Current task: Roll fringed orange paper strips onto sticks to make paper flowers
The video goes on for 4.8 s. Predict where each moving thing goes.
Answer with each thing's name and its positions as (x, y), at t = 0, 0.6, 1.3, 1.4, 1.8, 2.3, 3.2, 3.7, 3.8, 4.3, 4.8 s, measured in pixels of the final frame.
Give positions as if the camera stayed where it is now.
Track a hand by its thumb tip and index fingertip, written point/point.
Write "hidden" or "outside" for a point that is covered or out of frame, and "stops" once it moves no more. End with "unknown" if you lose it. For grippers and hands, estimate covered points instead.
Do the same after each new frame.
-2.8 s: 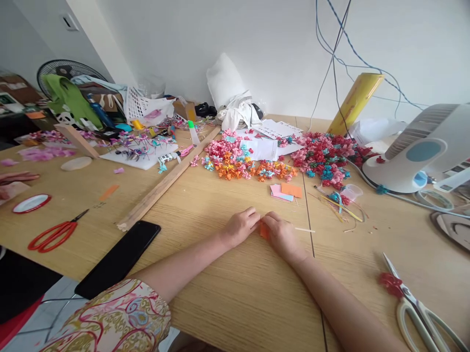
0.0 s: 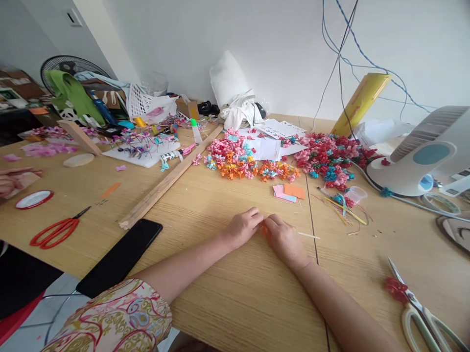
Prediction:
thin wooden stick: (304, 235) (304, 235) (305, 236) (304, 235) (305, 235) (304, 233) (304, 233) (304, 234) (305, 233) (288, 221) (278, 230)
right hand: (269, 228)/(264, 228) (268, 225)/(263, 225) (267, 226)/(264, 225) (267, 224)/(263, 222) (267, 227)/(264, 226) (266, 226)/(263, 223) (266, 227)/(265, 227) (268, 226)/(266, 227) (268, 224)/(267, 224) (295, 223)/(292, 225) (284, 231)/(281, 235)

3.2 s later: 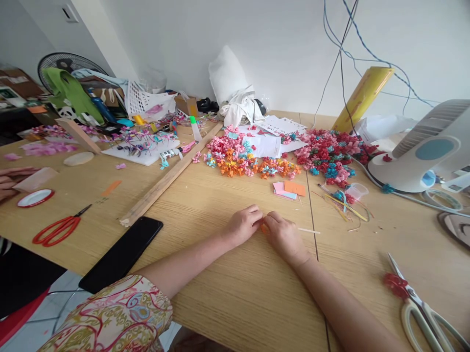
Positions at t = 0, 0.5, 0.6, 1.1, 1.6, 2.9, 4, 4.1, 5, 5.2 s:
thin wooden stick: (304, 230) (304, 231) (305, 229) (289, 218) (278, 227) (289, 225) (291, 236) (292, 236) (306, 240) (305, 235)
left hand: (261, 220)/(261, 224) (262, 218)/(261, 222) (261, 218)/(260, 220) (257, 217)/(262, 215) (254, 217)/(261, 217) (260, 231)/(261, 230) (263, 224)/(263, 226) stops
right hand: (266, 224)/(265, 224) (268, 223)/(266, 224) (268, 221)/(267, 221) (295, 220)/(292, 222) (284, 228)/(281, 232) (299, 227)/(297, 234) (277, 228)/(273, 231) (276, 228)/(271, 231) (264, 226)/(263, 226) (266, 223)/(263, 226)

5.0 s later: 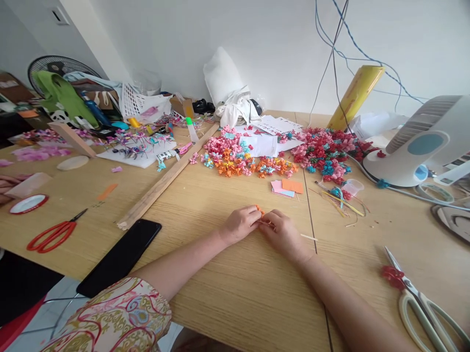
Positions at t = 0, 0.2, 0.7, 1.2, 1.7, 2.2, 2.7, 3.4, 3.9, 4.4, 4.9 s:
thin wooden stick: (304, 237) (303, 231) (301, 231) (300, 229) (302, 231) (302, 231) (303, 233) (300, 226) stops

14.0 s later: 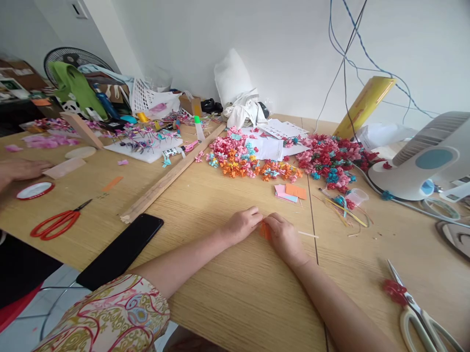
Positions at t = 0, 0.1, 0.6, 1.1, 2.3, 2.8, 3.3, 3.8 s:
thin wooden stick: (304, 234) (304, 234) (304, 235) (308, 234) (272, 227) (275, 228) (307, 240) (307, 238)

